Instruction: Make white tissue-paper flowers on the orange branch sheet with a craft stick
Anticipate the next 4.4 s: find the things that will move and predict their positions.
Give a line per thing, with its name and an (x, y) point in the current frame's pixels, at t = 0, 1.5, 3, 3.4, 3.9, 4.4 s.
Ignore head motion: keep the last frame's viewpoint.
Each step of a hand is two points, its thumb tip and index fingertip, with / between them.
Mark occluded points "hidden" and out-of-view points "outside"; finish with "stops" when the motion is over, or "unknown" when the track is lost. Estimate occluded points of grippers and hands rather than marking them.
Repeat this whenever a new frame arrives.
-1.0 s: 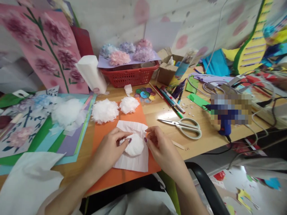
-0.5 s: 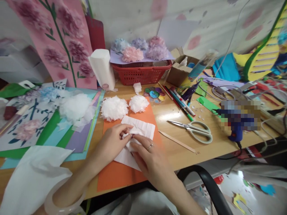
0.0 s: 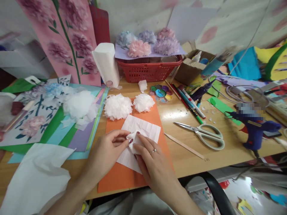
square white tissue sheet: (137, 143) (136, 147) (140, 148) (141, 149) (144, 152) (143, 157)
left hand: (125, 140)/(125, 135) (109, 149)/(107, 150) (118, 141)/(117, 130) (120, 139)/(118, 141) (125, 148)/(129, 149) (125, 156)/(132, 151)
right hand: (135, 155)/(128, 148) (116, 186)/(123, 146) (137, 167)/(129, 155) (137, 166)/(130, 154) (133, 166)/(128, 149) (150, 141)/(139, 129)

